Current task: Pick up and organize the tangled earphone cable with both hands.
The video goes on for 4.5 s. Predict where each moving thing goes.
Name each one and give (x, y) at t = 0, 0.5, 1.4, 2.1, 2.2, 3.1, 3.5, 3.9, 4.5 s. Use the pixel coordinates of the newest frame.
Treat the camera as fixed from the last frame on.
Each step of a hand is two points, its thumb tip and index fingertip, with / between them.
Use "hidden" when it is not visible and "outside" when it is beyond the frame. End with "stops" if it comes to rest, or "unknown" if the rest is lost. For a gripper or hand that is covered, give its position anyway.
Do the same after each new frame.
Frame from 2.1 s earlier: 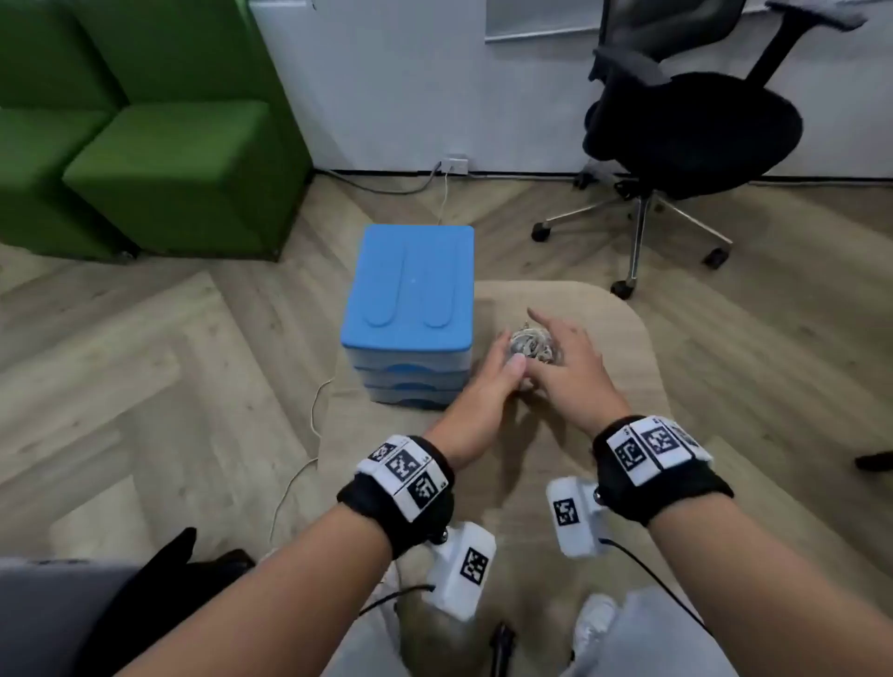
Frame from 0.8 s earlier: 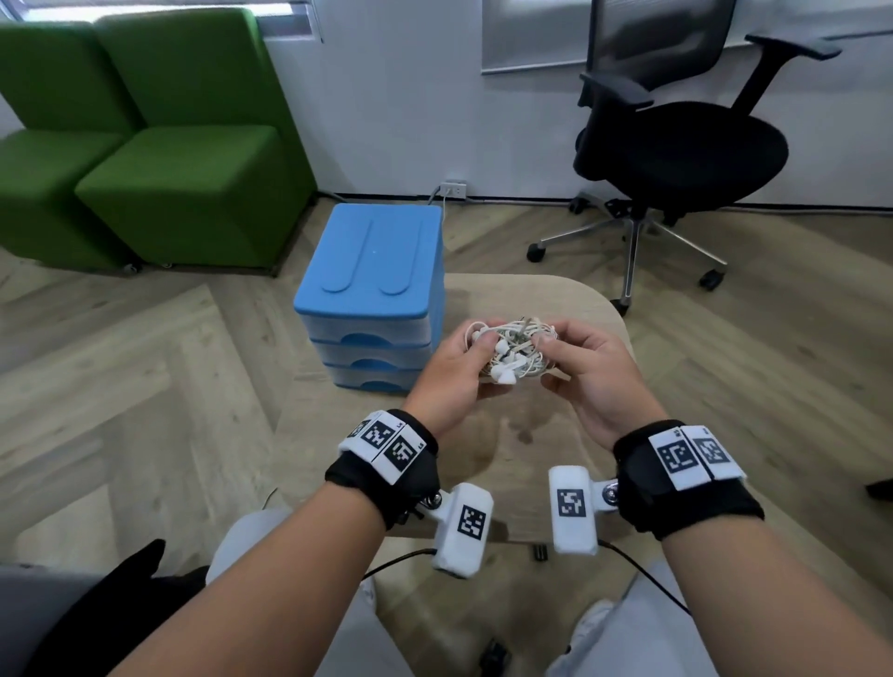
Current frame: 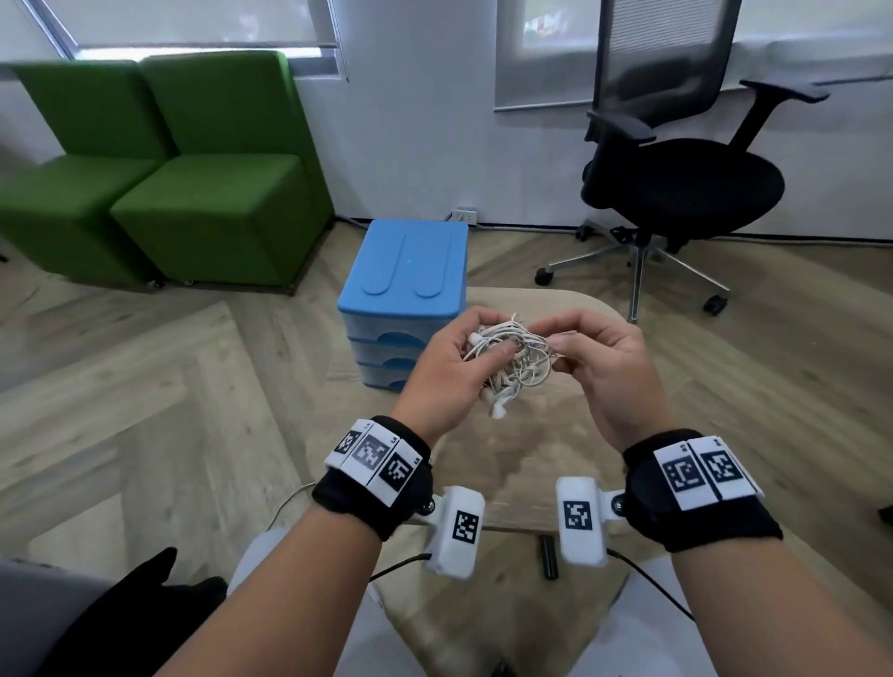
tangled white earphones: (511, 357) (502, 347) (507, 324) (492, 325) (491, 331) (487, 335) (492, 340) (496, 359) (497, 360)
left hand: (512, 345)/(511, 333) (503, 336)/(494, 304) (511, 342)/(494, 299) (448, 297)/(493, 300) (446, 293)/(499, 306) (484, 353)/(472, 328) (490, 360)/(479, 300) (517, 378)/(511, 276) (515, 347)/(515, 340)
right hand: (551, 342)/(533, 332) (529, 316)/(529, 318) (551, 303)/(542, 317) (533, 333)/(539, 322) (531, 337)/(543, 319) (548, 314)/(542, 311) (536, 340)/(530, 334) (500, 336)/(509, 338) (558, 279)/(583, 315)

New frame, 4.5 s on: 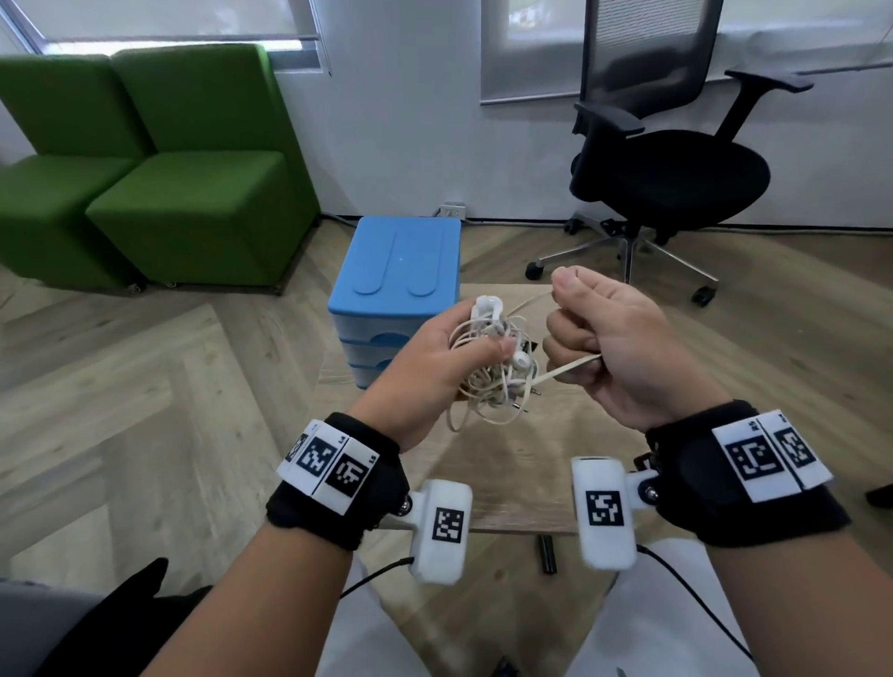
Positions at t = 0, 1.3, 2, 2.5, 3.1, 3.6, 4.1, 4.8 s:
tangled white earphones: (495, 360) (479, 353) (494, 338) (490, 335) (484, 334) (491, 328) (478, 309) (464, 303)
left hand: (514, 347)/(513, 338) (483, 322)/(484, 327) (476, 328)/(489, 302) (483, 303)/(488, 300) (483, 298)/(487, 303) (510, 330)/(505, 273) (473, 281)/(473, 280) (450, 277)/(447, 271)
right hand: (556, 275)/(583, 312) (567, 327)/(566, 264) (523, 356)/(535, 363) (527, 338)/(531, 348) (505, 331)/(509, 334) (511, 324)/(512, 333) (523, 281)/(515, 285) (582, 283)/(596, 300)

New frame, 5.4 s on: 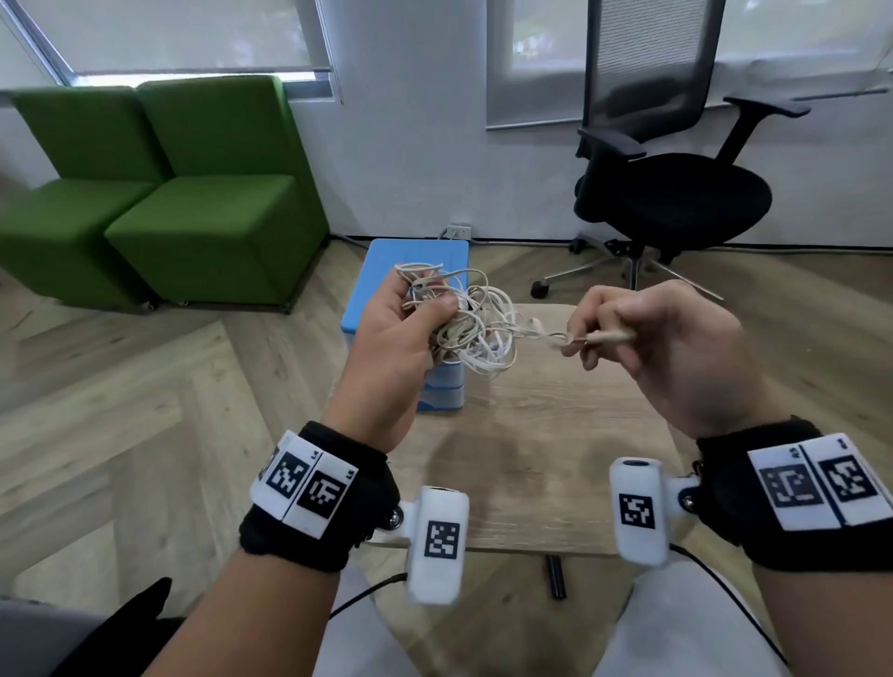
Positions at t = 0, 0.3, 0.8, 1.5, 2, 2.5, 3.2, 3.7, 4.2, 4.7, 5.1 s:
tangled white earphones: (472, 321) (476, 323) (483, 327) (497, 337) (461, 349) (467, 367) (477, 360) (469, 363) (469, 367) (492, 378) (483, 379)
left hand: (453, 301)/(454, 290) (451, 307)/(457, 292) (472, 313)/(472, 289) (491, 312)/(484, 307) (464, 326)/(464, 318) (477, 348)/(474, 340) (473, 330)/(470, 321) (478, 331)/(477, 320) (482, 326)/(489, 324) (517, 349)/(526, 301) (499, 350)/(515, 305)
right hand: (622, 315)/(628, 362) (557, 336)/(570, 331) (530, 327)/(542, 318) (574, 251)/(590, 286) (569, 342)/(571, 329) (626, 260)/(610, 254) (558, 319)/(549, 298) (493, 379)/(494, 371) (489, 368)/(489, 370) (531, 333)/(536, 347) (497, 358)/(497, 355)

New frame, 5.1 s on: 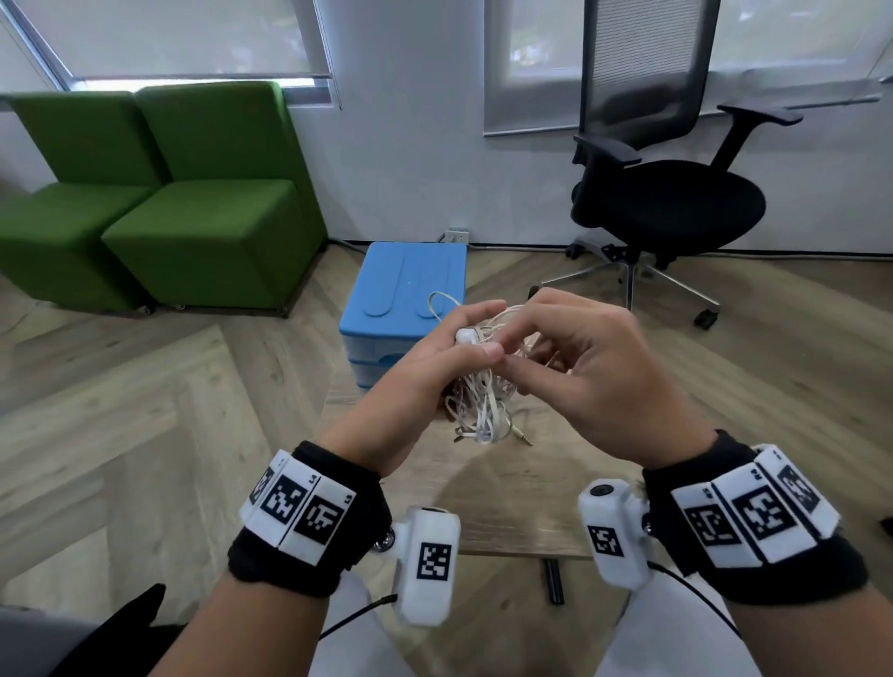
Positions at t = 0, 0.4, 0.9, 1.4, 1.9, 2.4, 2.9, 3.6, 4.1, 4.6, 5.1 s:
tangled white earphones: (481, 380) (488, 388) (494, 397) (502, 406) (508, 389) (504, 384) (509, 376) (495, 372) (490, 353) (492, 362) (499, 402)
left hand: (497, 350)/(513, 306) (509, 384)/(518, 312) (516, 389)/(501, 384) (521, 391)/(532, 384) (543, 394)/(543, 356) (528, 373)/(543, 349) (540, 386)/(535, 354) (541, 368)/(519, 367) (527, 369)/(517, 364) (533, 375)/(523, 360) (520, 413)/(522, 421)
right hand: (495, 358)/(495, 355) (508, 373)/(496, 365) (522, 349)/(528, 358) (549, 316)/(553, 316) (559, 290)/(562, 293) (558, 318)/(542, 313) (576, 292)/(574, 315) (571, 291)/(553, 331) (631, 249)/(599, 265) (558, 314)/(533, 239) (525, 343)/(514, 342)

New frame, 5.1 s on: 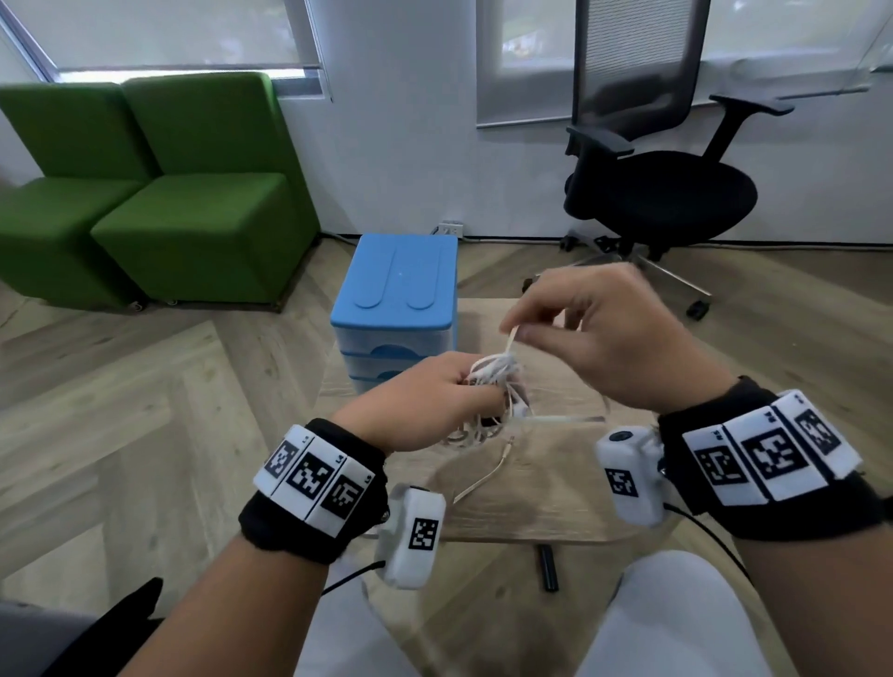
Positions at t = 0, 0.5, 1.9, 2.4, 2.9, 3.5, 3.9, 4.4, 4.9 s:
tangled white earphones: (488, 391) (484, 366) (501, 344) (499, 345) (500, 343) (485, 341) (482, 337) (486, 344) (498, 376)
left hand: (510, 401)/(511, 409) (490, 340)/(510, 334) (477, 353)/(511, 333) (483, 351)/(503, 348) (489, 353)/(522, 311) (493, 352)/(505, 319) (485, 344)/(495, 317) (470, 349)/(497, 315) (490, 369)/(513, 345)
right hand: (514, 332)/(503, 331) (545, 314)/(531, 291) (576, 286)/(586, 317) (521, 330)/(512, 346) (552, 310)/(556, 324) (569, 265)/(566, 287) (577, 244)/(574, 264) (560, 282)/(552, 322) (523, 317)/(517, 315)

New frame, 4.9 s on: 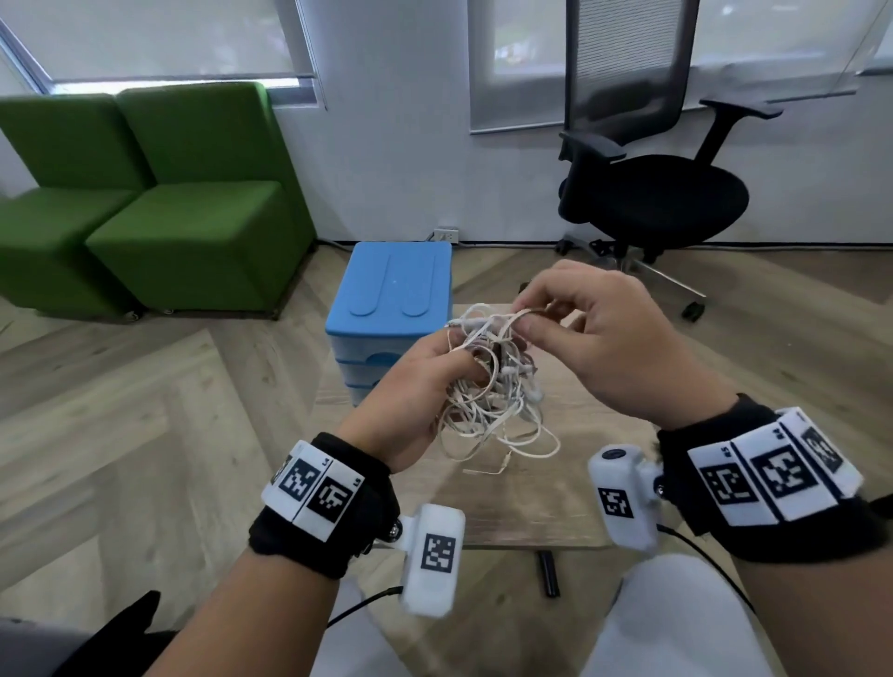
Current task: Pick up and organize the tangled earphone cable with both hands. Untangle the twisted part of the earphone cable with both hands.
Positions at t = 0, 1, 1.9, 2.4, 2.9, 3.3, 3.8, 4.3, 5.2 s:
tangled white earphones: (493, 382) (476, 362) (469, 400) (476, 392) (463, 367) (466, 321) (464, 339) (470, 365) (475, 356)
left hand: (484, 375)/(507, 351) (474, 351)/(487, 330) (451, 410)/(492, 366) (455, 394)/(493, 373) (449, 351)/(482, 333) (449, 308)/(480, 286) (447, 324)/(476, 288) (482, 372)/(498, 322) (488, 347)/(490, 341)
right hand: (517, 323)/(511, 321) (566, 278)/(559, 279) (584, 250)/(591, 265) (626, 256)/(620, 269) (591, 326)/(592, 292) (481, 424)/(467, 410) (489, 317)/(487, 326) (491, 345)/(511, 358) (522, 269)/(533, 299)

